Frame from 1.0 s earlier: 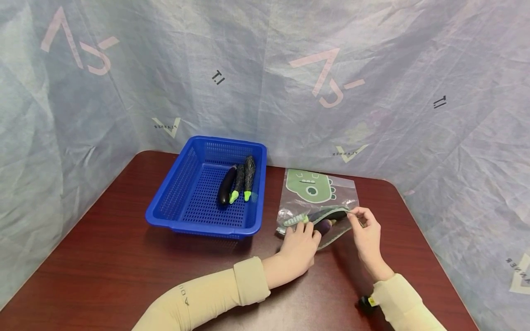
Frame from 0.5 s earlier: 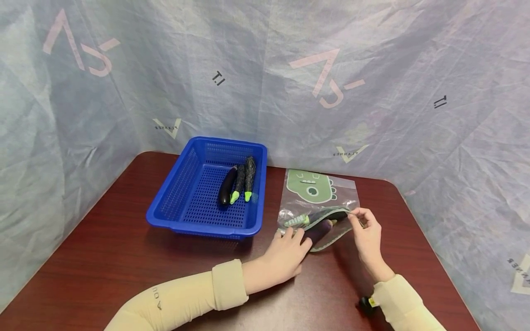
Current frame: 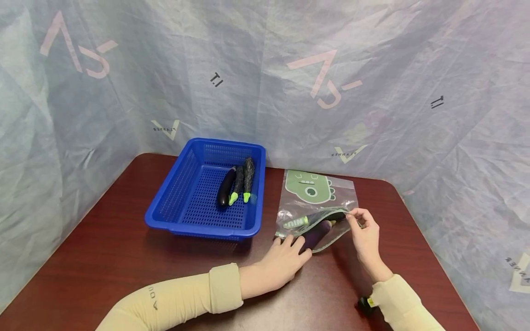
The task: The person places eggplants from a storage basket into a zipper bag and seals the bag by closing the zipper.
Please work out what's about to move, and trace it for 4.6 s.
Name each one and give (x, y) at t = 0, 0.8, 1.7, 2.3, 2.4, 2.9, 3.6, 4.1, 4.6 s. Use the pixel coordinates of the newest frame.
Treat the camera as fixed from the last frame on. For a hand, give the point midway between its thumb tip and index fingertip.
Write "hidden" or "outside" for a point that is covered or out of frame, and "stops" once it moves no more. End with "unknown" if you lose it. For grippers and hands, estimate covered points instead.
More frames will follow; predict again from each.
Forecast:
dark purple eggplant: (311, 237) (313, 237) (320, 231) (326, 227) stops
left hand: (302, 260) (304, 254) (314, 248) (321, 246) (322, 245) (323, 247) (311, 248) (312, 250) (318, 249)

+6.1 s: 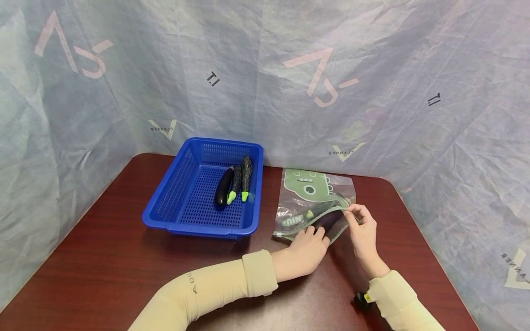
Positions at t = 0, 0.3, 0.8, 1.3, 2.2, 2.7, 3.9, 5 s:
left hand: (321, 249) (322, 254) (321, 246) (315, 228) (282, 197) (258, 183) (227, 177) (228, 176)

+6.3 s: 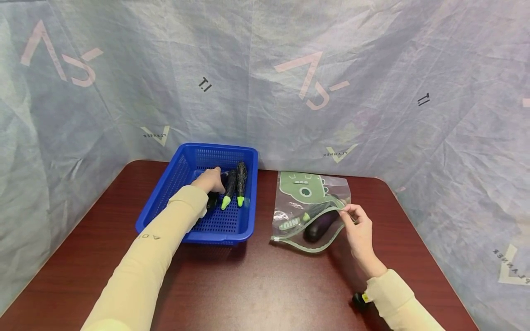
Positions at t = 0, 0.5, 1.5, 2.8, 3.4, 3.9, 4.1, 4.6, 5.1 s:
slender dark purple eggplant: (214, 191) (212, 190) (208, 187) (218, 184) (232, 193) (247, 200) (256, 204) (273, 216) (287, 229)
left hand: (222, 179) (219, 180) (218, 175) (231, 175) (245, 184) (262, 192) (270, 198) (286, 211) (298, 224)

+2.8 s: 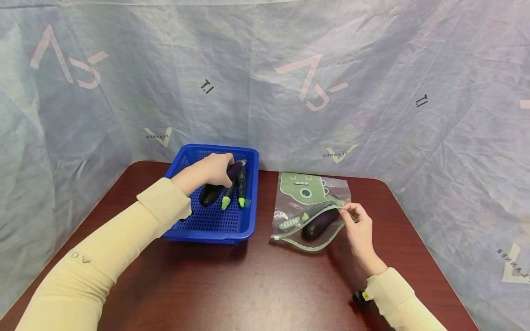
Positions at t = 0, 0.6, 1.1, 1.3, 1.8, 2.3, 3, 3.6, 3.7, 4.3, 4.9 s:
slender dark purple eggplant: (220, 183) (233, 191) (249, 198) (257, 202) (274, 214) (288, 226) (300, 237) (303, 237) (304, 237) (306, 235) (308, 235)
left hand: (233, 174) (247, 183) (263, 190) (271, 197) (287, 209) (298, 222) (311, 232) (316, 233) (316, 232) (321, 230) (323, 231)

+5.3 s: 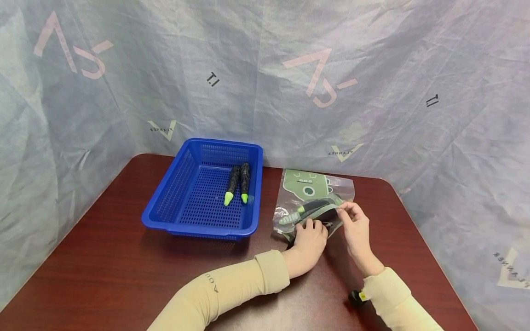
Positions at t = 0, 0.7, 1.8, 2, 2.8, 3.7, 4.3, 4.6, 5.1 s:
slender dark purple eggplant: (311, 234) (308, 236) (307, 236) (308, 236) (316, 231) (322, 227) stops
left hand: (323, 232) (313, 244) (304, 253) (307, 251) (319, 248) (327, 234) (326, 231) (326, 231) (325, 238)

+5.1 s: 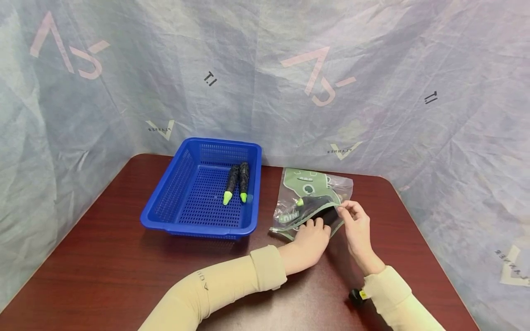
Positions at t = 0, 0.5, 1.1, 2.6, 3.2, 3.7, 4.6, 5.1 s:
left hand: (324, 237) (317, 237) (310, 225) (267, 178) (250, 173) (244, 172) (234, 178) (234, 176)

